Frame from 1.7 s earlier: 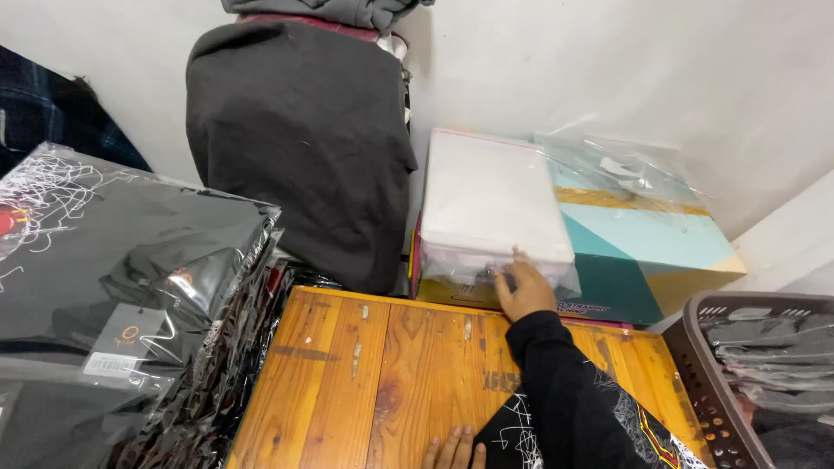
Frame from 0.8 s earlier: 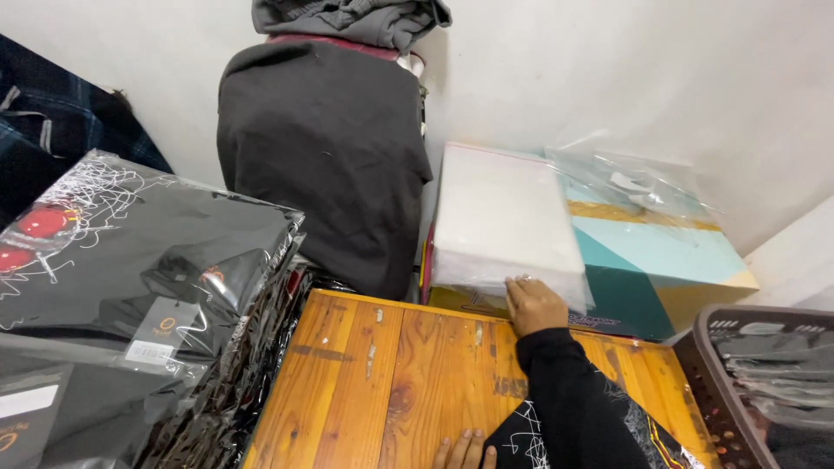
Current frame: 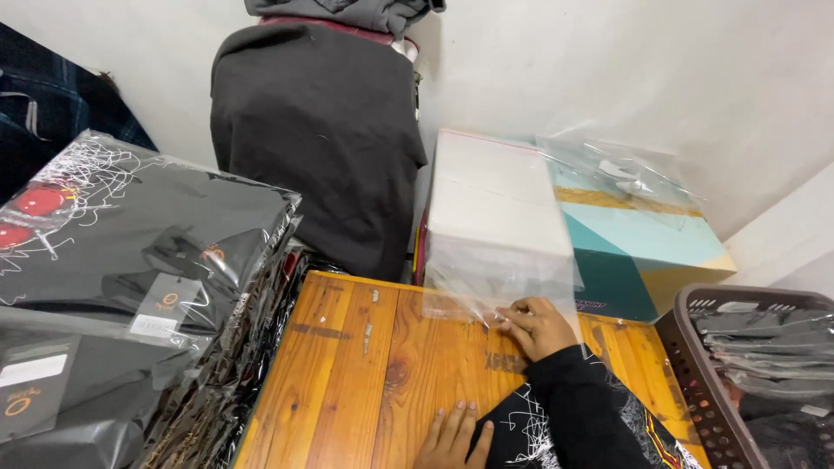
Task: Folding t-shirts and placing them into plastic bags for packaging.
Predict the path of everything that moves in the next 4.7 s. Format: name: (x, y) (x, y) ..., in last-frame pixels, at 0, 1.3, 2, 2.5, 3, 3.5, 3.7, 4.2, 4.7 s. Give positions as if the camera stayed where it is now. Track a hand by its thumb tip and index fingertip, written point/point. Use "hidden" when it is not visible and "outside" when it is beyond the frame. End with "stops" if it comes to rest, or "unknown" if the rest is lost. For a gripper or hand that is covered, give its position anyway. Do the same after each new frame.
clear plastic bag: (498, 248) (481, 404) (474, 385) (461, 362) (457, 359) (461, 366) (462, 376) (460, 393) (455, 394)
clear plastic bag: hidden hidden (492, 376) (555, 267) (539, 211) (575, 195) (628, 210) (797, 293) (794, 375)
left hand: (489, 444)/(492, 423) (421, 416)/(419, 402) (427, 415)/(408, 403) (406, 408)/(406, 394) (422, 408)/(408, 400) (423, 408)/(410, 394) (420, 411)/(412, 397) (412, 413)/(402, 397) unknown
right hand: (508, 324)/(499, 310) outside (559, 364)/(566, 364) (620, 209)/(629, 206) (566, 233)/(566, 239) (592, 208)/(584, 204) (653, 226)/(650, 223) outside outside

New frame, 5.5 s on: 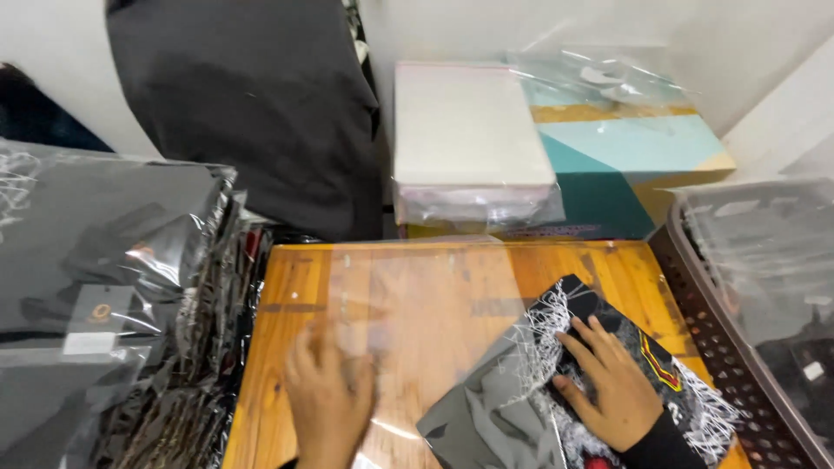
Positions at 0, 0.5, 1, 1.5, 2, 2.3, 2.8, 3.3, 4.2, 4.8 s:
black printed t-shirt: (567, 397) (567, 397) (567, 397) (567, 397) (644, 426) (570, 421) stops
clear plastic bag: (424, 358) (429, 355) (382, 367) (371, 368) (387, 369) (391, 378) (414, 387) (485, 320) (382, 371) (402, 346)
left hand: (370, 358)/(334, 322) (409, 451)/(420, 362) (507, 354)/(476, 320) (470, 352)/(475, 328) (483, 378)/(480, 373) (487, 377)/(486, 373) (522, 418)/(518, 363) (410, 434)/(409, 380) (256, 395)/(255, 289) (286, 328)/(255, 299)
right hand: (558, 377)/(557, 333) (566, 382)/(570, 333) (582, 418)/(576, 361) (583, 425)/(577, 366) (588, 437)/(561, 385) (587, 436)/(562, 380) (530, 365)/(517, 352) (610, 280)/(607, 280) (452, 451)/(418, 457) (508, 390)/(489, 383)

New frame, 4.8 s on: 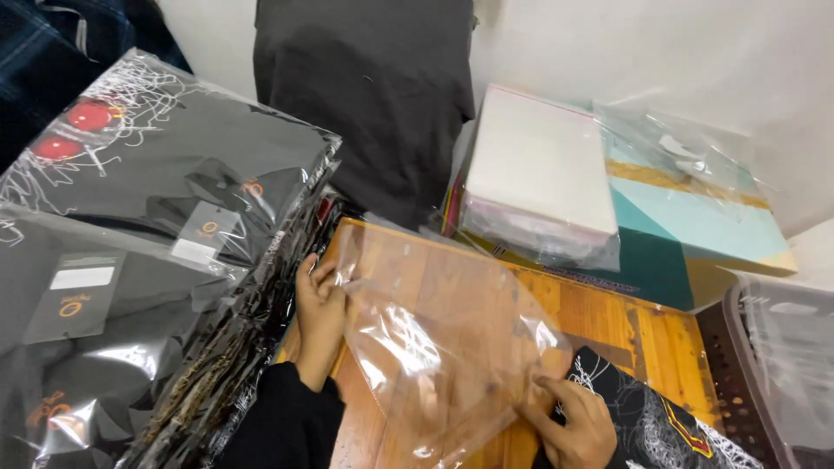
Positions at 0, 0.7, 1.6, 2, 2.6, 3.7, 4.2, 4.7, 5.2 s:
black printed t-shirt: (645, 427) (645, 427) (630, 459) (648, 411) outside outside outside outside (562, 459)
clear plastic bag: (443, 339) (435, 314) (426, 312) (426, 312) (426, 312) (397, 308) (411, 305) (438, 312) (430, 320)
left hand: (337, 291)/(316, 257) (492, 402)/(502, 359) (484, 383)/(492, 341) (484, 379)/(492, 337) (482, 376)/(484, 331) (460, 363)/(456, 316) (478, 371)/(483, 329) (492, 398)/(510, 357) (498, 428)/(518, 380)
right hand: (536, 409)/(519, 397) (621, 408)/(673, 389) (662, 381)/(674, 360) (742, 359)/(733, 344) outside outside (617, 376)/(627, 378) (533, 379)/(548, 356) (545, 350)/(593, 322)

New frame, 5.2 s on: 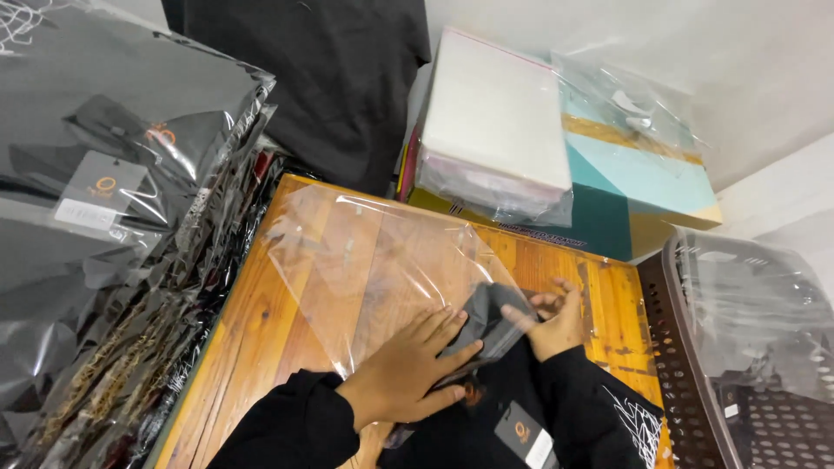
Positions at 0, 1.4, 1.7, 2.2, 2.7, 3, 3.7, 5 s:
black printed t-shirt: (521, 410) (528, 396) (527, 394) (521, 396) (509, 404) (508, 403) (515, 414) (473, 420)
clear plastic bag: (391, 287) (426, 286) (424, 286) (424, 284) (421, 285) (422, 289) (460, 318) (497, 329)
left hand: (464, 392)/(482, 343) (407, 418)/(399, 413) (401, 421)/(399, 416) (396, 419)/(393, 414) (376, 398)/(355, 364) (389, 406)/(394, 409) (426, 432)/(413, 452) (392, 380)/(384, 385)
right hand: (507, 310)/(552, 280) (433, 428)/(436, 397) (417, 410)/(419, 383) (396, 431)/(392, 383) (558, 325)/(552, 323) (535, 292)/(539, 296) (575, 327)/(565, 328) (580, 428)/(579, 441)

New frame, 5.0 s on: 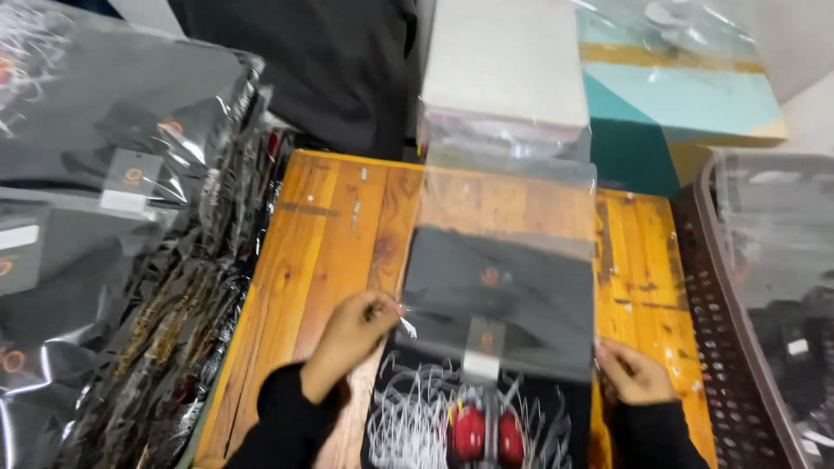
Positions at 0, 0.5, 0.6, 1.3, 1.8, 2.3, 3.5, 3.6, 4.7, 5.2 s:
black printed t-shirt: (489, 358) (485, 352) (486, 348) (486, 347) (489, 365) (497, 318) (511, 338) (510, 345) (491, 342) (462, 297)
clear plastic bag: (502, 271) (501, 272) (501, 275) (494, 287) (493, 304) (510, 260) (492, 265) (493, 268) (486, 277) (480, 269)
left hand: (400, 323)/(393, 328) (391, 337)/(392, 344) (387, 337)/(391, 342) (376, 371)/(374, 378) (390, 369)/(394, 349) (417, 328)/(400, 290) (462, 401)/(447, 347) (468, 401)/(450, 340) (503, 428)/(496, 382) (503, 435)/(489, 380)
right hand: (601, 363)/(601, 376) (597, 391)/(590, 383) (598, 390)/(590, 385) unknown

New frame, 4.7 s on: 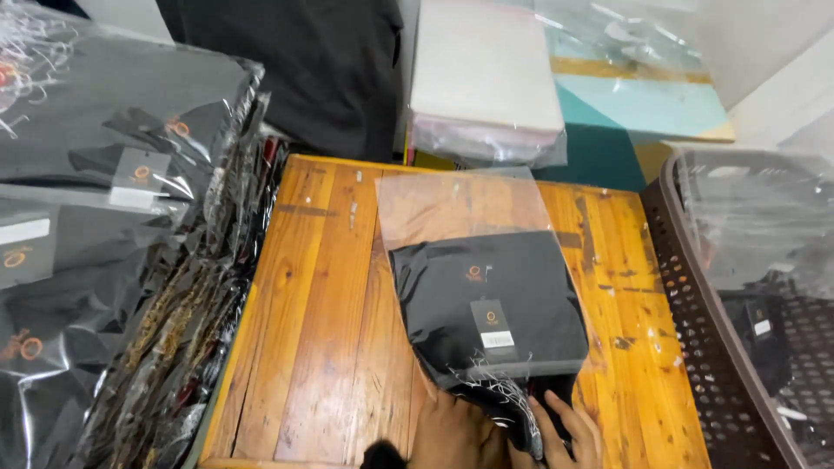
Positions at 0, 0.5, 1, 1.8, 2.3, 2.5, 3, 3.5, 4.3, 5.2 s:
black printed t-shirt: (493, 326) (468, 279) (481, 311) (469, 267) (463, 280) (462, 272) stops
clear plastic bag: (480, 276) (473, 270) (479, 291) (476, 267) (472, 293) (467, 281) (466, 283) stops
left hand: (505, 421)/(495, 376) (505, 429)/(488, 377) (453, 389)/(487, 367) (506, 427)/(483, 383) (476, 453)/(472, 414) (467, 444)/(462, 417) (409, 400)/(413, 388) (427, 320)/(426, 282) (482, 246)/(490, 200) (507, 200)/(509, 169)
right hand: (520, 416)/(532, 398) (480, 376)/(492, 332) (490, 442)/(462, 379) (434, 345)/(424, 297) (466, 382)/(460, 326) (465, 366)/(460, 309) (599, 331)/(597, 331) (499, 342)/(509, 294) (513, 298)/(532, 262) (513, 298)/(538, 264)

